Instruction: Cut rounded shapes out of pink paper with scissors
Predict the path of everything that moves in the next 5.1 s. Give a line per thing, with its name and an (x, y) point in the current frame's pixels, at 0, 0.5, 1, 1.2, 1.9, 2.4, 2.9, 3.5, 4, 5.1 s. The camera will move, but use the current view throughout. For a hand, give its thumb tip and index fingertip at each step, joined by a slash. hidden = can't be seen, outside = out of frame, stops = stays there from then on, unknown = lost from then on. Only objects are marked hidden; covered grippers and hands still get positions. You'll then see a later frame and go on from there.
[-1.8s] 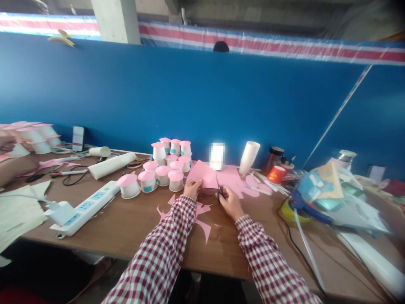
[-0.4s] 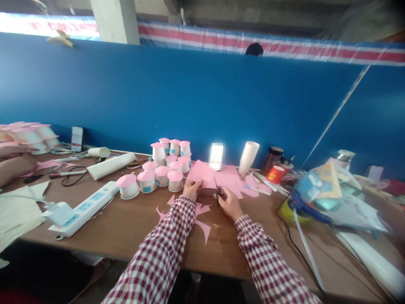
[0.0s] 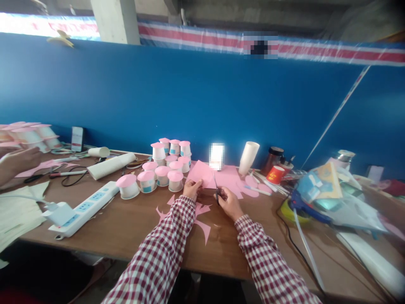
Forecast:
left hand: (204, 178)/(198, 182) (204, 178)/(200, 180) (204, 178)/(200, 181) (206, 176)/(201, 180) (209, 176)/(204, 180) (210, 175)/(206, 180) (211, 176)/(208, 181) (210, 176)/(207, 183) stops

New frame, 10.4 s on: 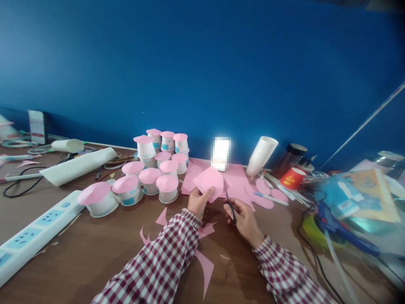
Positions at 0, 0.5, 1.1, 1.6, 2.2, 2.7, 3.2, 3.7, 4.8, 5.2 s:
left hand: (214, 186)/(212, 186) (214, 185)/(210, 185) (216, 188)/(213, 188) (216, 186)/(211, 186) (215, 186)/(211, 187) (213, 187)/(209, 187) (216, 187)/(212, 187) (220, 187)/(215, 191) (220, 189)/(218, 190) (220, 189)/(219, 190)

